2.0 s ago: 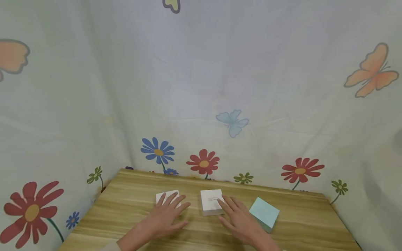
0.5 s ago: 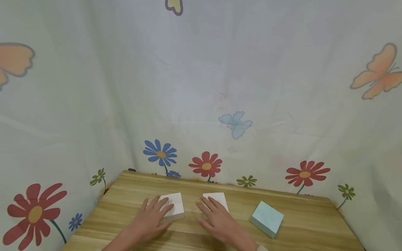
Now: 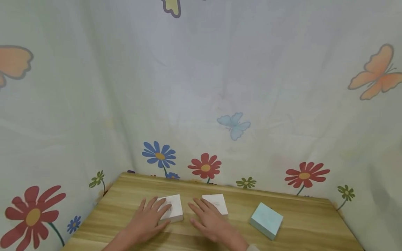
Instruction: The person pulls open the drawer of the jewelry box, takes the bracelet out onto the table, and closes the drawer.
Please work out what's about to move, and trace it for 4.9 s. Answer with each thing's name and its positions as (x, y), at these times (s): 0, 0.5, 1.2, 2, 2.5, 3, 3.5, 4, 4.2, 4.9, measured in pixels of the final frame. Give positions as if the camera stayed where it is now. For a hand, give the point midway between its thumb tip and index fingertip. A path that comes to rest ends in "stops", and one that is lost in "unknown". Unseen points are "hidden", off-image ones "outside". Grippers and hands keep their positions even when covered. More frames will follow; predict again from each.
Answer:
left hand: (168, 210) (169, 210) (168, 212) (164, 212) (168, 213) (174, 207) (173, 208) (163, 213) (159, 216) (171, 206)
right hand: (186, 208) (182, 206) (178, 205) (178, 205) (178, 206) (183, 204) stops

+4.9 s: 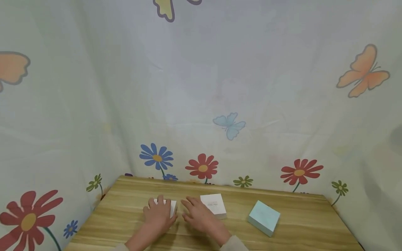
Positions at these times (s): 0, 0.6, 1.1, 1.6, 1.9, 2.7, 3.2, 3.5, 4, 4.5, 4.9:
left hand: (169, 207) (168, 210) (164, 212) (158, 210) (162, 210) (160, 207) stops
right hand: (179, 205) (179, 206) (178, 206) (179, 207) (179, 206) (173, 204) (169, 205) (168, 205) stops

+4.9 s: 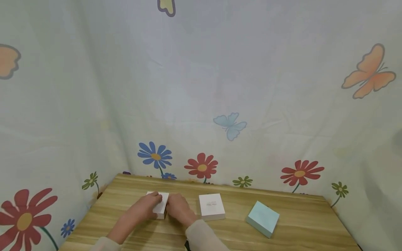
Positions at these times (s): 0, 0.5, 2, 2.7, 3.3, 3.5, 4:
white jewelry box with sliding drawer: (157, 205) (158, 205) (164, 203) stops
right hand: (165, 203) (170, 206) (181, 207) stops

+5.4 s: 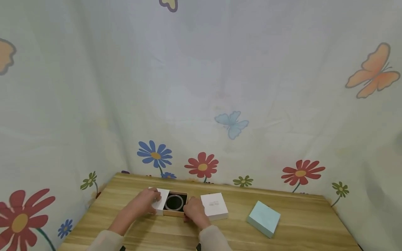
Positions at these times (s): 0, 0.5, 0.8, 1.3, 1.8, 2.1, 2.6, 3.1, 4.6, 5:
right hand: (184, 206) (184, 209) (185, 208) (181, 196) (169, 197) (166, 201) (167, 203) stops

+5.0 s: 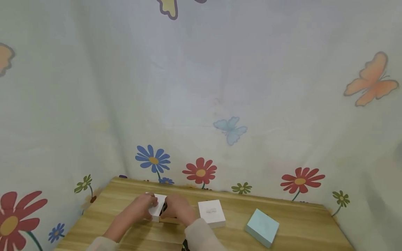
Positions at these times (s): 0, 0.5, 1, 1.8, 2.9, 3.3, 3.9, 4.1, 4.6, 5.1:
pale pink bangle bracelet: (168, 208) (168, 211) (169, 214) (163, 222) (158, 233) stops
right hand: (161, 211) (161, 214) (161, 219) (157, 226) (152, 234) stops

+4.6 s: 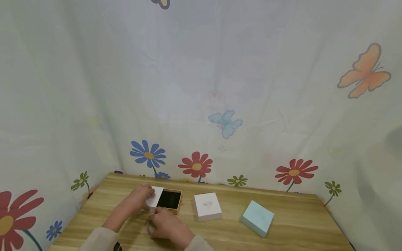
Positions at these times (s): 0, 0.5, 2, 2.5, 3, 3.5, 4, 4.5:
right hand: (148, 227) (147, 227) (178, 207) (179, 206) (178, 205) (178, 204) (177, 204) (174, 201)

